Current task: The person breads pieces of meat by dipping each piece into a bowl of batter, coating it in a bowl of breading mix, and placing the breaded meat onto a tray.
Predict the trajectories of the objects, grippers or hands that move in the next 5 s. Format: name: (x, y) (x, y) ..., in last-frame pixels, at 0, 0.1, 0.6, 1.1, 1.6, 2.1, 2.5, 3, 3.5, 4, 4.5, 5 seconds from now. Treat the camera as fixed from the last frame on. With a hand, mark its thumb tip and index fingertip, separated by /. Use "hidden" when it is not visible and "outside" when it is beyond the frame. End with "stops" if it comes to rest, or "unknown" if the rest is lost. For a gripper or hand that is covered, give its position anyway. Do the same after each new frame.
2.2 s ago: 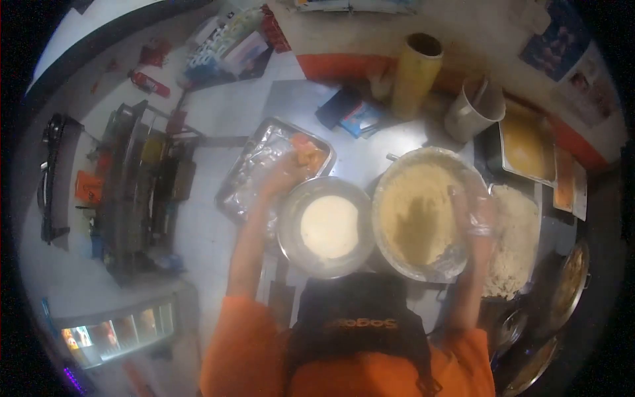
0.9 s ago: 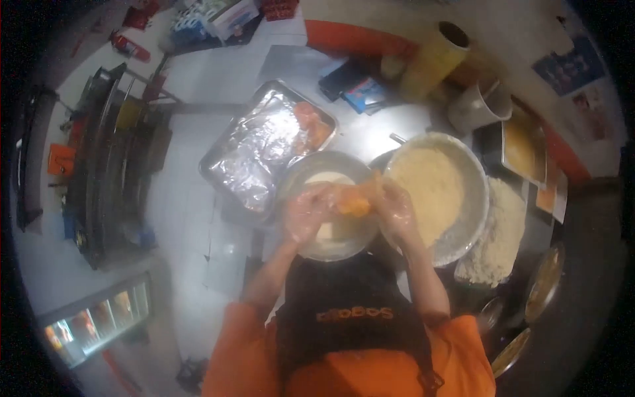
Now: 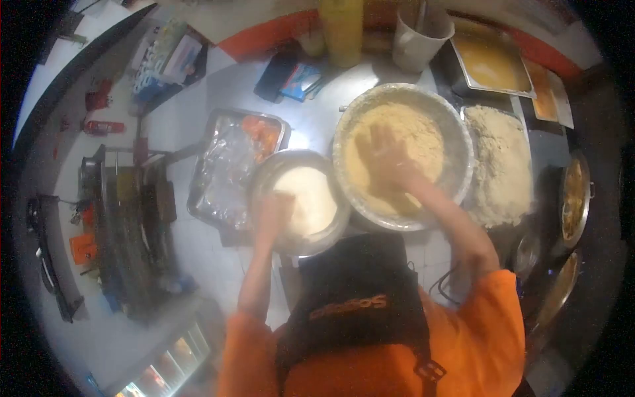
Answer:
piece of raw meat: (295, 210) (299, 208) (299, 202) (396, 146) hidden hidden hidden hidden hidden hidden (405, 155) (492, 156)
left hand: (293, 202)/(292, 201) (295, 198)/(294, 198) (289, 206)/(287, 199) (374, 158)/(370, 158) (376, 175)/(377, 167) (369, 181)/(369, 173) (353, 154)/(356, 135) (361, 172)/(356, 151) (359, 168)/(360, 149) (362, 166)/(363, 146) (367, 166)/(364, 149) (362, 165)/(351, 138)
right hand: (375, 173)/(365, 134) (380, 173)/(367, 136) (383, 167)/(373, 146) (426, 171)/(429, 164) (398, 173)/(405, 165) (401, 143)/(406, 120) (395, 143)/(409, 132) (403, 190)/(411, 178) (398, 192)/(408, 187) (401, 157)/(405, 136) (401, 148)/(406, 142) (509, 159)/(505, 152)

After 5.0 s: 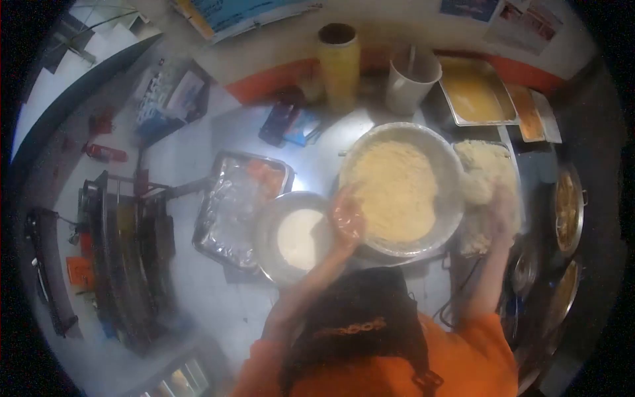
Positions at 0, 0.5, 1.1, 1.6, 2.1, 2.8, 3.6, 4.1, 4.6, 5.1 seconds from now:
piece of raw meat: hidden hidden (266, 177) (256, 180) (304, 222) (305, 240) (320, 241) (290, 239) (299, 245) (304, 246)
left hand: (360, 207)/(350, 182) (288, 187)/(278, 170) (252, 176)/(245, 170) (250, 172)/(251, 168) (296, 234)/(282, 217) (296, 246)/(291, 237) (300, 246)/(305, 239) (295, 242)/(294, 238) (295, 241)/(292, 240) (298, 252)/(296, 244)
right hand: (496, 187)/(493, 181) (515, 178)/(523, 186) (511, 171)/(526, 173) (472, 174)/(478, 161) (301, 222)/(300, 221) (308, 241)/(306, 234) (321, 220)/(315, 218) (353, 212)/(355, 202) (381, 214)/(371, 178) (388, 207)/(380, 192)

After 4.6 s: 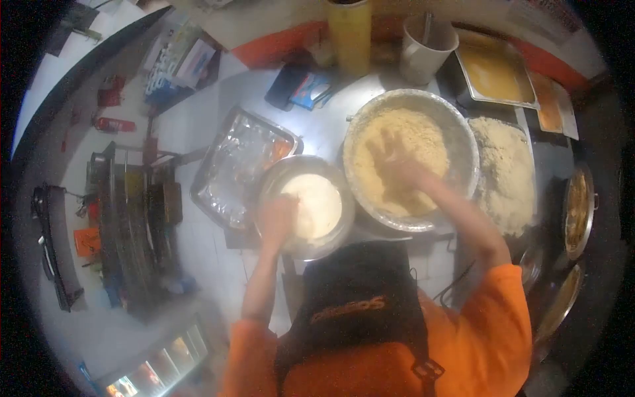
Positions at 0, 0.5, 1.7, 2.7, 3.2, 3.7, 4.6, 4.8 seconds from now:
piece of raw meat: (301, 211) (304, 212) hidden hidden hidden hidden (423, 158) (432, 155)
left hand: (296, 206)/(294, 205) (298, 218)/(296, 210) (375, 168)/(375, 159) (366, 159)/(367, 140) (376, 178)/(377, 169) (381, 181)/(380, 174) (362, 182)/(370, 152) (357, 177)/(359, 146)
right hand: (388, 183)/(380, 145) (395, 177)/(388, 160) (410, 177)/(413, 175) (411, 155)/(418, 149) (419, 188)/(427, 184) (413, 189)/(419, 184) (413, 149)/(418, 153) (441, 150)/(445, 144)

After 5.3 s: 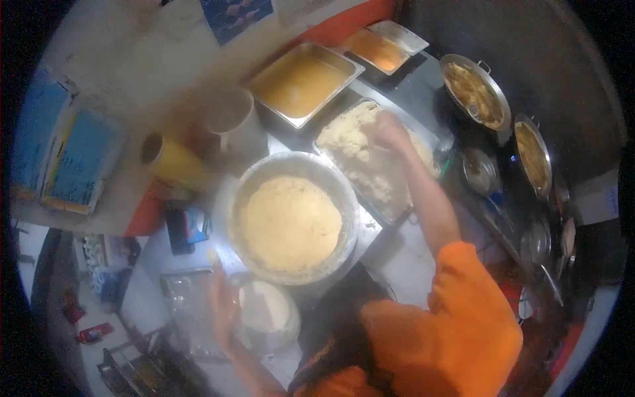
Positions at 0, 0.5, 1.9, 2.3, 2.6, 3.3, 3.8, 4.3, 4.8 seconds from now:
piece of raw meat: (209, 282) (209, 282) (239, 294) (239, 304) (237, 313) (274, 312) (269, 303) (260, 309) (245, 315)
left hand: (238, 297)/(217, 265) (190, 349)/(178, 336) (234, 310)/(219, 300) (232, 312)/(226, 304) (227, 321)/(222, 310) (263, 320)/(264, 315) (261, 305)/(260, 302) (248, 307)/(249, 305) (229, 326)/(224, 320)
right hand: (362, 125)/(377, 124) (331, 133)/(348, 119) (221, 306)/(220, 298) (231, 296)/(240, 287) (245, 300)/(243, 296) (277, 229)/(279, 224) (285, 257)/(248, 232) (279, 245)/(256, 235) (286, 243)/(266, 234)

